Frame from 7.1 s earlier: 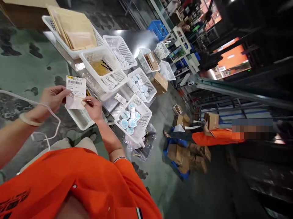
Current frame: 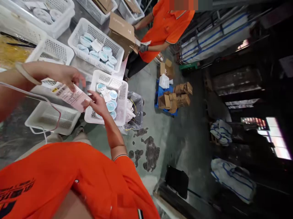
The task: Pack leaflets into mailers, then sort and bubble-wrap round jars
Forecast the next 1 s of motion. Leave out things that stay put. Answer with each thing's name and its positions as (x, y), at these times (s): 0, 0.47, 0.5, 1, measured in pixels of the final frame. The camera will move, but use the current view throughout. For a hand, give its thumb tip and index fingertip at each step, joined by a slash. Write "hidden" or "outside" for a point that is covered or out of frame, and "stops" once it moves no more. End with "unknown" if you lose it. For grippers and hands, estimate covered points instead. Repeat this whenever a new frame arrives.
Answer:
white barcode leaflet: (72, 96) (76, 79) (76, 79) (68, 82)
left hand: (75, 91)/(83, 85) (72, 82)/(61, 76) (73, 86)/(62, 76) (65, 78)/(60, 73)

